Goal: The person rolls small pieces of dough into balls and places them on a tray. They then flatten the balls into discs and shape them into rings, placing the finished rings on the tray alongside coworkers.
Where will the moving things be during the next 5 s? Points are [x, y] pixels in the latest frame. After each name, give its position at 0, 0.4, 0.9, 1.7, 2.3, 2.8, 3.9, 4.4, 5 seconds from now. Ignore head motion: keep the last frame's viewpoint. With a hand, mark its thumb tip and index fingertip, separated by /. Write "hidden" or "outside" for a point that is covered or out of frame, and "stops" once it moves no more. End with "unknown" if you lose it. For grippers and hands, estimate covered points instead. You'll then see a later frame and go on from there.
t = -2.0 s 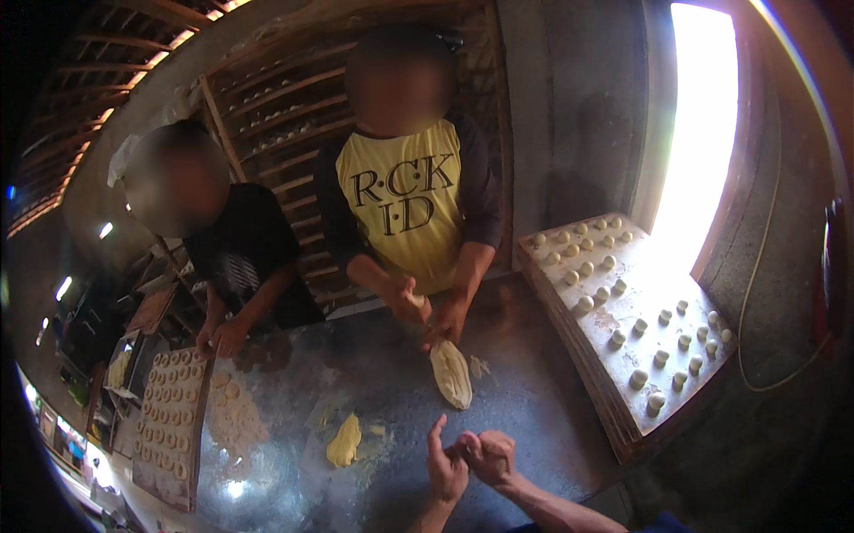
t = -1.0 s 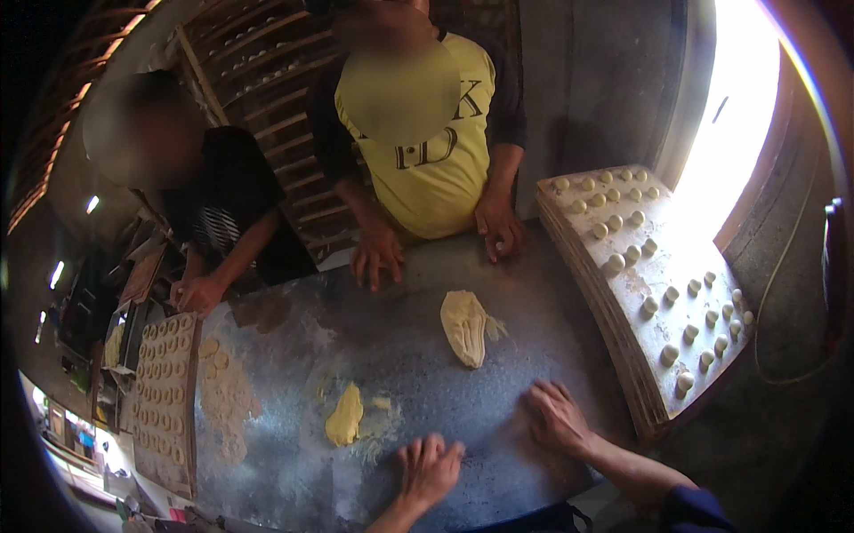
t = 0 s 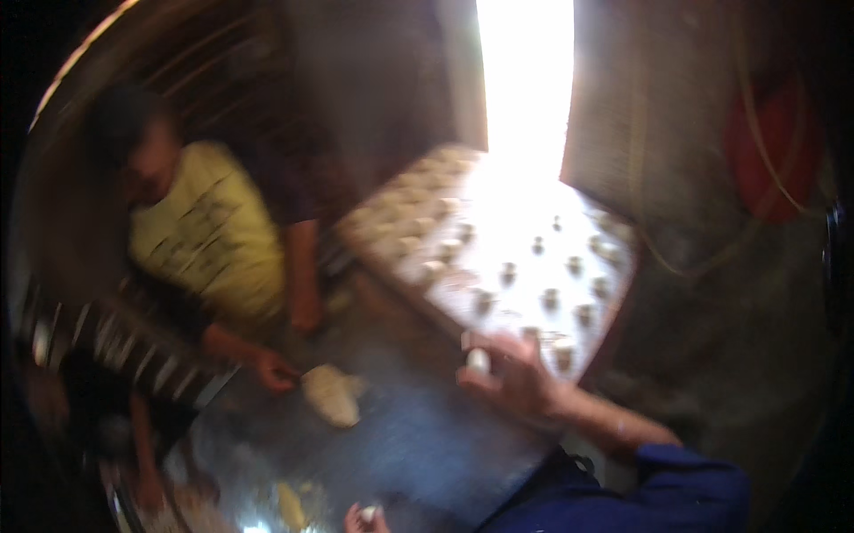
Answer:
large pale dough lump: [330, 396] [330, 396] [330, 396] [329, 393] [357, 435] [353, 444] stops
small dough ball: [478, 360] [573, 204] stops
small dough ball: [368, 514] [362, 405] [496, 216] stops
small dough ball: hidden hidden hidden hidden hidden hidden [357, 390] [462, 422] hidden
left hand: [385, 509]/[365, 506] [391, 397]/[366, 390] [491, 216]/[471, 192] outside [379, 448]/[395, 454] [299, 440]/[333, 435] [303, 483]/[303, 456] [329, 416]/[336, 388] [426, 525]/[420, 520]
right hand: [477, 372]/[477, 345] [592, 179]/[593, 174] [665, 256]/[659, 255] [357, 408]/[352, 396] [373, 452]/[376, 447] [380, 521]/[379, 496] [371, 371]/[368, 391] [488, 398]/[458, 413] [472, 483]/[453, 475]

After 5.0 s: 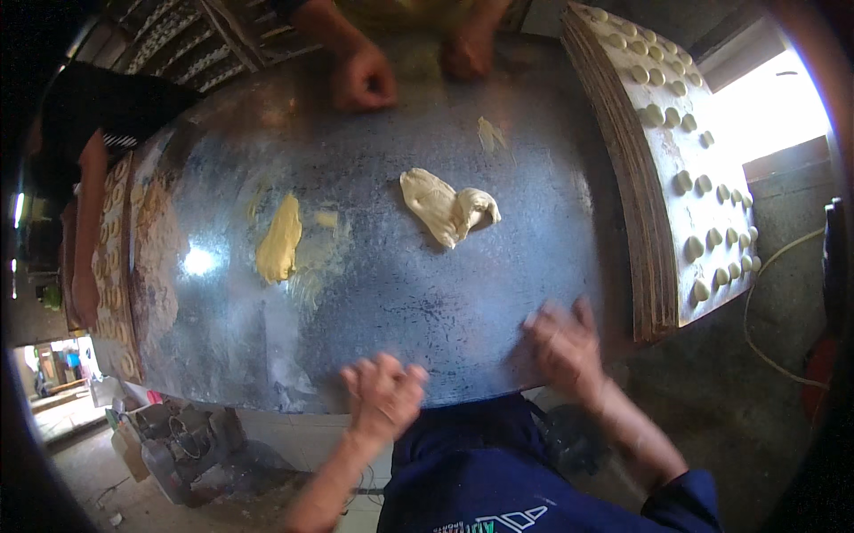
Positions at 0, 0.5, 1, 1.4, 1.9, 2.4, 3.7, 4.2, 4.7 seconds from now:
small dough ball: hidden hidden [550, 276] [550, 276] hidden hidden [488, 340] hidden hidden
small dough ball: hidden hidden hidden [368, 328] hidden hidden hidden hidden [401, 344]
left hand: [429, 356]/[428, 346] [435, 308]/[433, 304] [415, 287]/[403, 256] [379, 305]/[331, 277] [436, 338]/[426, 313] [404, 325]/[415, 314] [398, 329]/[396, 316] [404, 322]/[408, 322] [425, 325]/[428, 325]
right hand: [518, 340]/[511, 317] [518, 266]/[511, 245] [513, 297]/[518, 277] [465, 359]/[446, 338] [508, 324]/[514, 293] [503, 284]/[502, 252] [472, 350]/[455, 328] [524, 288]/[524, 260] [518, 262]/[514, 235]

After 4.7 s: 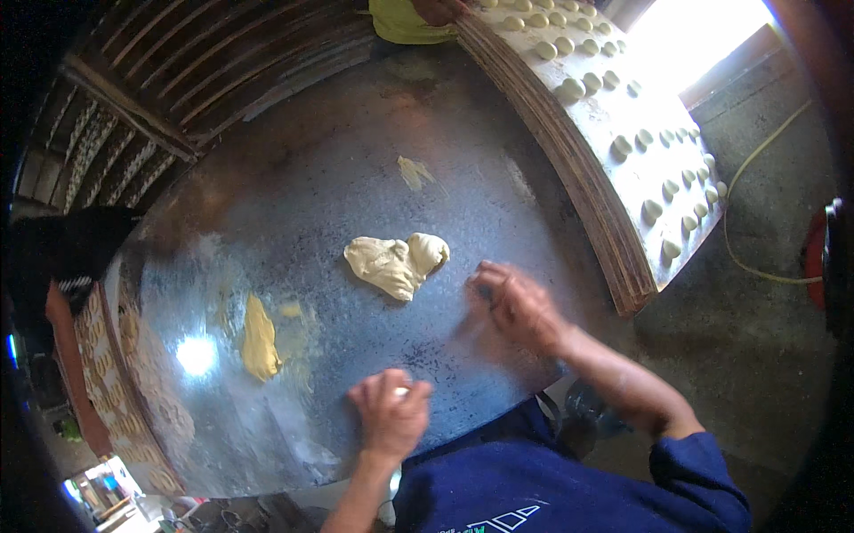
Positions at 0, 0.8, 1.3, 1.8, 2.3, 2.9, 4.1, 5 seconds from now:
large pale dough lump: [394, 264] [394, 264] [394, 264] [394, 264] [377, 248] [391, 302] [424, 205] [472, 263]
small dough ball: [400, 392] [580, 120] [636, 79] stops
left hand: [414, 371]/[417, 371] [632, 123]/[642, 92] [659, 82]/[632, 42] [400, 489]/[388, 488] outside [309, 446]/[317, 416] [378, 304]/[418, 296] [417, 274]/[429, 262]
right hand: [481, 284]/[469, 261] [697, 106]/[710, 95] [766, 125]/[763, 126] [413, 406]/[405, 384] [352, 264]/[347, 209] [389, 302]/[383, 279] [448, 297]/[457, 275] [402, 359]/[402, 337]

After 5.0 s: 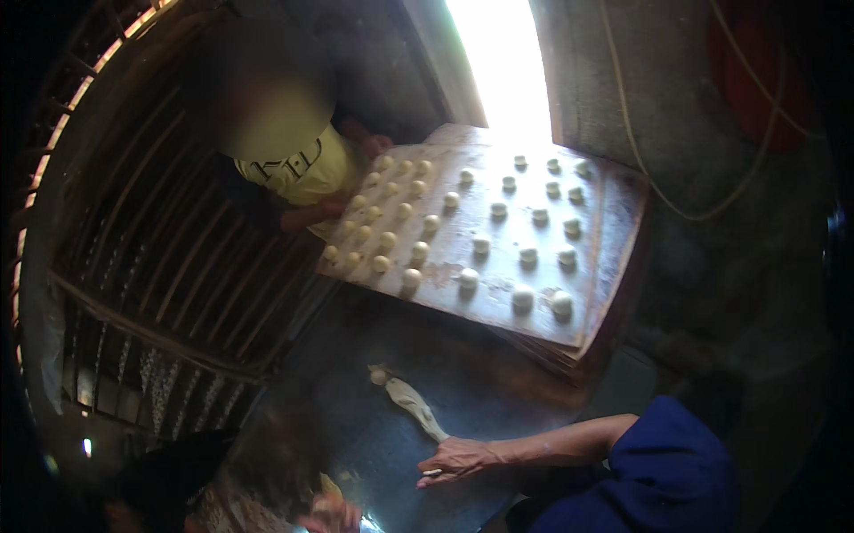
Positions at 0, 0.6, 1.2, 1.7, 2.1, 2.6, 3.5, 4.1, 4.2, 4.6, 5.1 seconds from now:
small dough ball: hidden hidden hidden hidden [516, 401] hidden hidden hidden hidden hidden [552, 361]
small dough ball: hidden hidden hidden hidden [468, 484] [457, 473] [458, 489] [459, 497] [462, 494] [472, 482] [475, 383]
left hand: [415, 437]/[427, 424] [458, 477]/[454, 454] [495, 484]/[487, 484] [505, 477]/[500, 472] [435, 497]/[401, 498] [422, 483]/[407, 483] [488, 495]/[481, 487] [472, 483]/[472, 478] [471, 472]/[471, 469] [470, 475]/[468, 473] [490, 379]/[469, 371]
right hand: [430, 488]/[433, 475] [493, 461]/[487, 444] [534, 422]/[523, 413] [519, 424]/[487, 412] [528, 400]/[524, 383] [469, 472]/[455, 472] [526, 432]/[503, 420] [509, 412]/[494, 404] [500, 408]/[487, 397] [492, 407]/[475, 397] [537, 371]/[558, 325]

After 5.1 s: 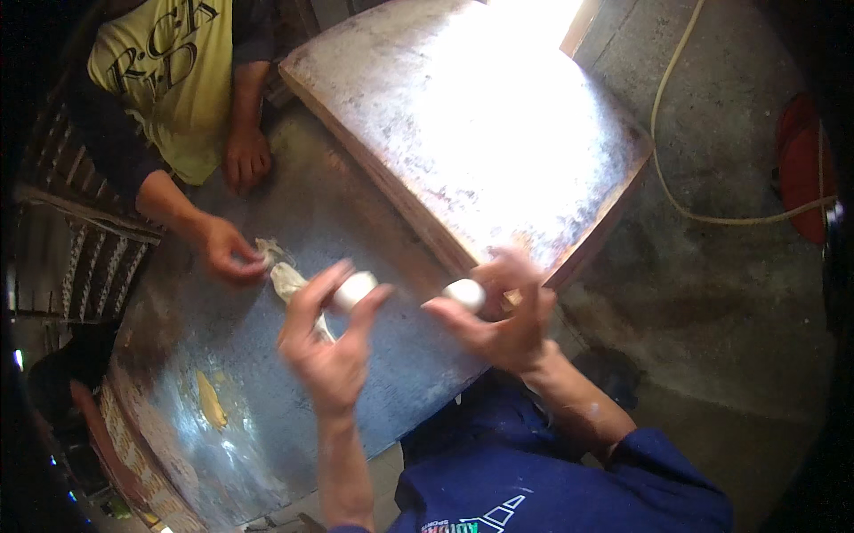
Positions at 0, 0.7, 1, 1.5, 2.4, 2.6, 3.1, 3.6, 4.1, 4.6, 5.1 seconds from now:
large pale dough lump: [292, 286] [271, 293] [298, 298] [268, 304] [298, 304] stops
small dough ball: [464, 294] [519, 232] stops
small dough ball: [355, 290] [494, 192] stops
left hand: [375, 292]/[348, 273] [291, 392]/[289, 382] [329, 310]/[355, 309] [235, 388]/[256, 407] [347, 399]/[332, 374] [361, 401]/[351, 374] [328, 381]/[325, 373] [310, 364]/[292, 355] [244, 381]/[223, 380] [348, 413]/[349, 407] [347, 399]/[346, 391]
right hand: [439, 300]/[488, 252] [314, 340]/[313, 324] [352, 318]/[363, 304] [302, 399]/[295, 370] [404, 383]/[387, 354] [392, 380]/[371, 358] [389, 314]/[375, 295] [376, 268]/[370, 249] [313, 393]/[312, 389] [426, 353]/[410, 332] [379, 339]/[353, 323]

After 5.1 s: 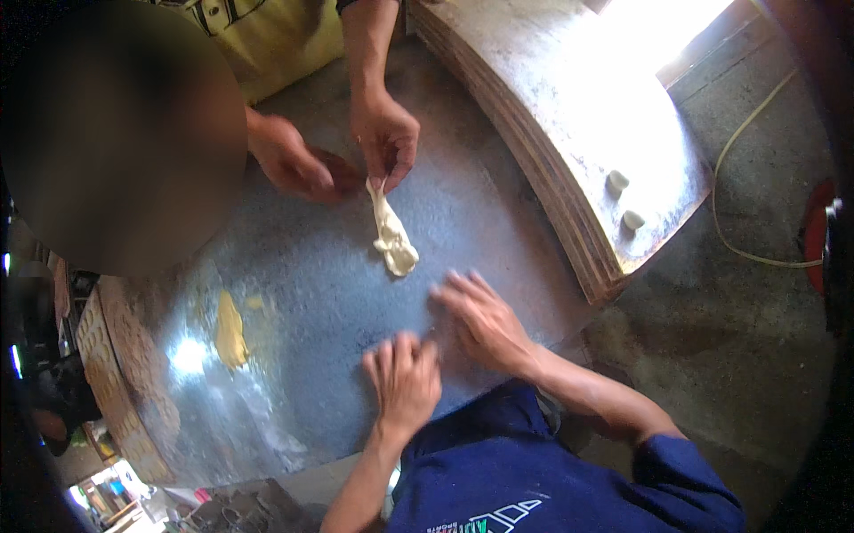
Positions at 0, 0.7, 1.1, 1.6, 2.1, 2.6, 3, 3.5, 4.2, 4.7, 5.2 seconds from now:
small dough ball: hidden hidden [578, 249] [659, 202] [659, 202] hidden hidden hidden hidden hidden hidden
small dough ball: hidden hidden [473, 211] [641, 167] [641, 167] hidden hidden hidden hidden hidden hidden
flat dough disc: hidden hidden hidden hidden hidden [142, 488] [142, 488] [144, 483] [151, 430] [156, 399] [150, 432]
flat dough disc: hidden hidden hidden hidden hidden [139, 463] [139, 463] [134, 458] [174, 451] [180, 445] [180, 445]
left hand: [409, 358]/[412, 348] [348, 344]/[348, 337] [506, 226]/[495, 192] [526, 275]/[509, 258] [364, 518]/[377, 521] outside [161, 477]/[149, 463] [146, 484]/[143, 484] [154, 430]/[146, 416] [160, 398]/[147, 393] [157, 440]/[142, 416]
right hand: [467, 297]/[448, 274] [445, 276]/[441, 249] [570, 252]/[626, 207] [645, 287]/[658, 276] [321, 468]/[297, 455] [153, 362]/[144, 330] [137, 390]/[130, 376] [134, 450]/[131, 444] [174, 451]/[171, 436] [185, 431]/[183, 420] [156, 436]/[159, 419]

